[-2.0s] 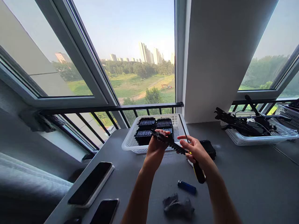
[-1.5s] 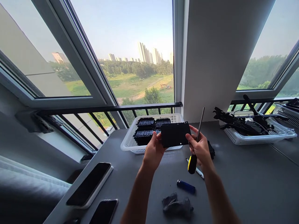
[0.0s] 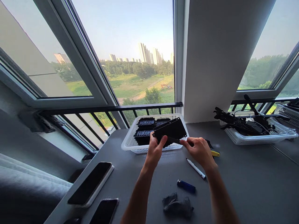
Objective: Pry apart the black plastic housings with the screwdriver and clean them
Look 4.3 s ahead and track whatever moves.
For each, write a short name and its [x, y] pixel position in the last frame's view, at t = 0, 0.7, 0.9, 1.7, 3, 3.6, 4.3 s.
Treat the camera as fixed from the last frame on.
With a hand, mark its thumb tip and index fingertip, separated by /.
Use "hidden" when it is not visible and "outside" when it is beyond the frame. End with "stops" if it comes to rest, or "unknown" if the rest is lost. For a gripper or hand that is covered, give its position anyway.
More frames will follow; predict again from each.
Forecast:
black plastic housing: [171, 131] [170, 133] [171, 134] [169, 136] [179, 132] [175, 137] [167, 141]
flat file with yellow and black handle: [192, 146] [192, 146] [192, 146] [204, 143] [193, 152] [190, 146] [195, 149]
left hand: [166, 135]/[162, 132] [167, 134]/[162, 132] [168, 135]/[163, 132] [163, 134]/[161, 132] [182, 147]/[180, 144] [174, 142]/[158, 123] [169, 143]/[161, 138]
right hand: [181, 141]/[186, 150] [182, 141]/[187, 150] [181, 141]/[187, 150] [195, 139]/[203, 148] [182, 137]/[179, 132] [183, 147]/[177, 140] [187, 145]/[187, 149]

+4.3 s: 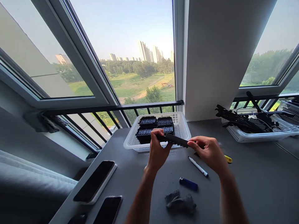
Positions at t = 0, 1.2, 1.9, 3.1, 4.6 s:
black plastic housing: [169, 139] [169, 140] [178, 145] [178, 137] [174, 142]
flat file with yellow and black handle: [197, 147] [199, 148] [194, 142] [206, 141] [200, 147]
left hand: [170, 142]/[162, 137] [170, 142]/[162, 137] [176, 144]/[169, 139] [176, 141]/[166, 124] [171, 143]/[168, 140]
right hand: [189, 143]/[189, 147] [189, 144]/[197, 151] [185, 148]/[187, 144] [190, 138]/[191, 130] [190, 143]/[203, 149]

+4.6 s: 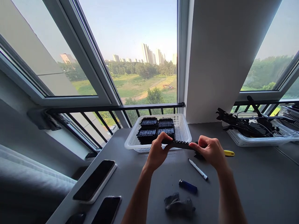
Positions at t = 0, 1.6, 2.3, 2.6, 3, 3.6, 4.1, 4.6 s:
black plastic housing: [175, 144] [166, 138] [164, 137] [164, 137] [163, 137] [167, 140] [166, 140] [170, 141]
flat file with yellow and black handle: [202, 149] [203, 178] [197, 187] [192, 186] stops
grey cleaning cloth: [179, 206] [179, 206] [179, 206] [174, 204] [180, 196] [183, 138] [182, 139] [184, 131]
left hand: [172, 144]/[170, 141] [154, 131]/[160, 125] [151, 131]/[165, 128] [152, 131]/[165, 129] [150, 131]/[163, 129] [157, 134]/[169, 135] [156, 132]/[169, 133] [160, 133]/[172, 131]
right hand: [192, 145]/[203, 151] [200, 172]/[201, 166] [193, 176]/[189, 171] [175, 207]/[170, 190] [174, 196]/[170, 183] [183, 135]/[185, 133] [180, 140]/[178, 135] [183, 139]/[180, 126]

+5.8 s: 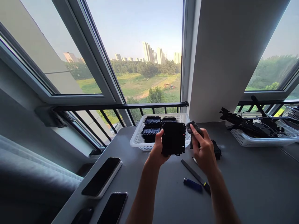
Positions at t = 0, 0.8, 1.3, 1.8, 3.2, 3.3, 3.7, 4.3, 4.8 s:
black plastic housing: [174, 138] [176, 140] [178, 140] [174, 136] [176, 139] [176, 139] [173, 136] [182, 143] [174, 137]
grey cleaning cloth: [193, 129] [188, 132] [187, 135] [181, 140] [179, 138] [179, 139] [176, 145] [185, 135] [173, 144]
left hand: [164, 129]/[176, 130] [169, 131]/[180, 132] [170, 133]/[180, 131] [165, 130]/[178, 129] [167, 132]/[180, 131] [168, 131]/[180, 132] [163, 130]/[175, 130] [176, 133]/[187, 137] [165, 130]/[177, 129]
right hand: [194, 138]/[190, 124] [188, 140]/[185, 128] [185, 143]/[181, 132] [181, 148]/[177, 139] [181, 149]/[175, 137] [181, 149]/[176, 137] [177, 153]/[172, 144] [188, 142]/[183, 130] [176, 155]/[167, 144]

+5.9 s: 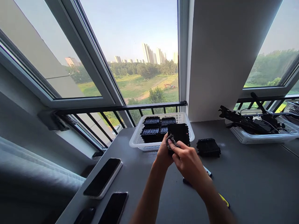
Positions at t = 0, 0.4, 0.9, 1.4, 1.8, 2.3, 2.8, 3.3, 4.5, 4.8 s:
black plastic housing: [178, 137] [170, 137] [168, 136] [169, 139] [171, 143] [167, 139] [173, 142] [173, 143] [168, 138] [177, 146]
grey cleaning cloth: [171, 142] [178, 136] [170, 153] [181, 132] [186, 131] [181, 139] [193, 130] [182, 136] [172, 149] [190, 131]
left hand: [172, 132]/[178, 135] [166, 131]/[173, 129] [161, 128]/[176, 130] [168, 131]/[166, 126] [174, 135]/[169, 129] [166, 132]/[163, 127] [172, 132]/[170, 128] [170, 131]/[172, 132] [159, 128]/[162, 132] [172, 132]/[175, 135]
right hand: [175, 152]/[166, 140] [182, 146]/[173, 133] [175, 157]/[163, 154] [180, 140]/[176, 130] [186, 139]/[180, 129] [185, 147]/[173, 139] [193, 137]/[188, 128] [186, 143]/[175, 137] [179, 156]/[164, 157] [191, 139]/[185, 128]

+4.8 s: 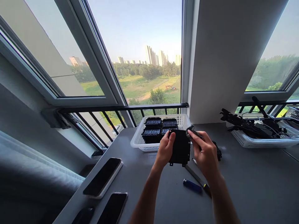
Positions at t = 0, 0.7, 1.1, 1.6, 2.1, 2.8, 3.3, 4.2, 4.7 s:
black plastic housing: [179, 147] [171, 139] [183, 151] [177, 140] [171, 131] [184, 146] [187, 148] [173, 138] [169, 137]
grey cleaning cloth: [192, 133] [171, 156] [188, 133] [174, 150] [188, 140] [200, 127] [198, 128] [187, 134] [183, 142]
left hand: [175, 133]/[177, 136] [161, 129]/[166, 133] [179, 134]/[182, 140] [161, 131]/[176, 134] [168, 131]/[165, 131] [180, 149]/[180, 135] [190, 148]/[189, 138] [175, 136]/[172, 129] [169, 135]/[166, 127]
right hand: [193, 140]/[187, 129] [179, 158]/[164, 162] [188, 140]/[182, 132] [181, 155]/[166, 153] [187, 142]/[182, 138] [199, 133]/[195, 127] [200, 135]/[195, 127] [187, 143]/[180, 131] [189, 149]/[178, 148]

